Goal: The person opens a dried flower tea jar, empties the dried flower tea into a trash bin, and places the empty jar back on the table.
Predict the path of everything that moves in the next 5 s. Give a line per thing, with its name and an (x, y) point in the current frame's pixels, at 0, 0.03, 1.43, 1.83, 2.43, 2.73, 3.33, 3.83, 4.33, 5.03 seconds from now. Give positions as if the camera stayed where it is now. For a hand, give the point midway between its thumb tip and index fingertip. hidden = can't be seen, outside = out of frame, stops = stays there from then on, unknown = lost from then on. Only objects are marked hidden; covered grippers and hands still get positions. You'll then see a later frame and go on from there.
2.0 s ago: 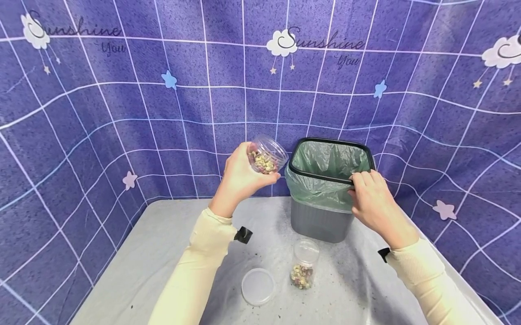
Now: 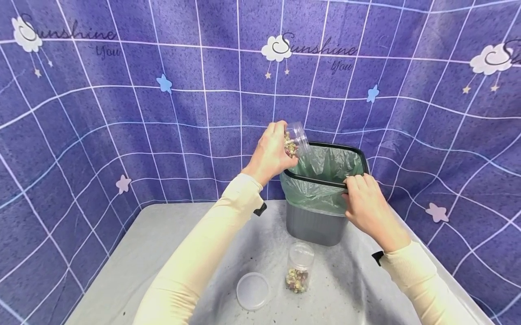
wide clear plastic jar: (295, 141) (295, 141) (303, 144) (303, 144) (306, 144) (307, 144) (311, 144) (314, 144) (315, 147) (319, 150)
left hand: (285, 143) (285, 143) (290, 144) (291, 142) (294, 137) (295, 134) (299, 133) (304, 132) (310, 136) (319, 145)

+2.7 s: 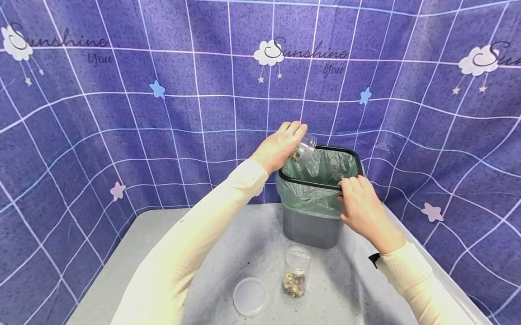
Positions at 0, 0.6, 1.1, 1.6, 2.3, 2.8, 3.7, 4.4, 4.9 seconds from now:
wide clear plastic jar: (301, 147) (305, 147) (307, 147) (309, 150) (312, 152) (315, 153) (312, 153) (295, 146) (279, 147)
left hand: (289, 137) (292, 136) (298, 135) (304, 139) (312, 147) (317, 147) (301, 145) (283, 144) (270, 151)

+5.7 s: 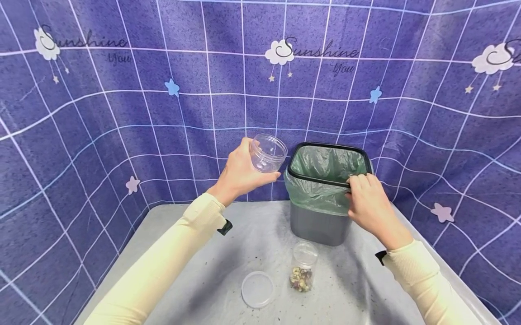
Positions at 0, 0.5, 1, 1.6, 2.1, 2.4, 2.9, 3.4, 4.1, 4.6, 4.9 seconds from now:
wide clear plastic jar: (267, 153) (251, 167) (247, 189) (239, 212) (232, 231) (229, 243) (229, 257) (228, 268) (224, 276) (222, 280) (222, 281)
left hand: (262, 160) (248, 170) (245, 191) (239, 214) (229, 232) (226, 243) (226, 258) (224, 269) (220, 279) (217, 283) (218, 285)

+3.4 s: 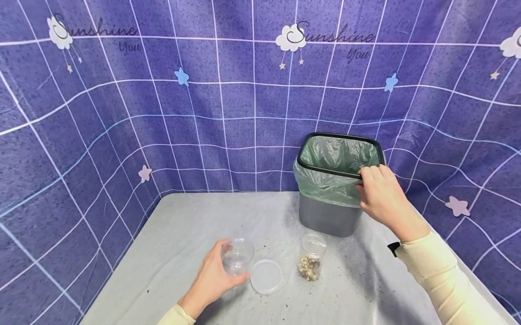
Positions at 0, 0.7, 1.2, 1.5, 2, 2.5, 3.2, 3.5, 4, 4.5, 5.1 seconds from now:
wide clear plastic jar: (237, 256) (233, 264) (231, 268) stops
left hand: (234, 258) (229, 267) (227, 271) (227, 272) (226, 270) (227, 270) (227, 268) (226, 263) (241, 250) (274, 246) (300, 252)
right hand: (355, 181) (355, 182) (356, 183) (357, 184) (355, 182) (353, 179) (355, 177) (357, 179) (359, 183) (356, 192) (355, 197)

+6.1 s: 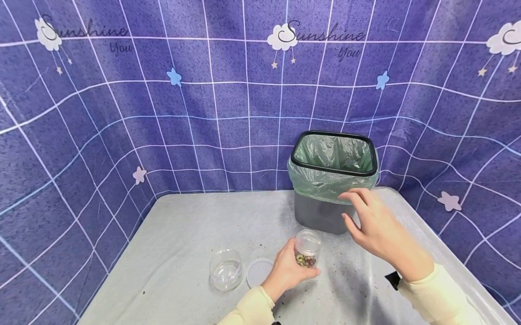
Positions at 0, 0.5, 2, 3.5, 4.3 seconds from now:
narrow lidded jar of dried flower tea: (307, 251) (307, 251) (300, 236) (289, 217) (290, 222)
left hand: (305, 256) (306, 257) (302, 246) (285, 227) (284, 231)
right hand: (336, 206) (333, 209) (318, 205) (284, 203) (285, 202)

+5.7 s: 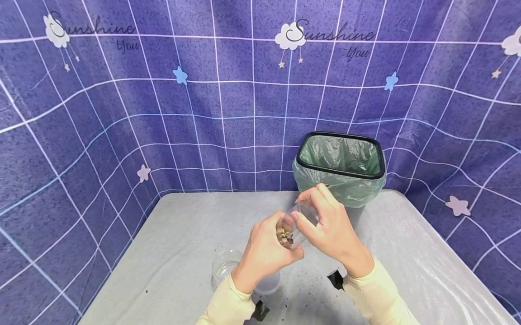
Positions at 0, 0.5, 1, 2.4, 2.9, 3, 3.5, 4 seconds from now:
left hand: (291, 240) (290, 240) (287, 241) (282, 242) (277, 235) (276, 235) (276, 232) (273, 229)

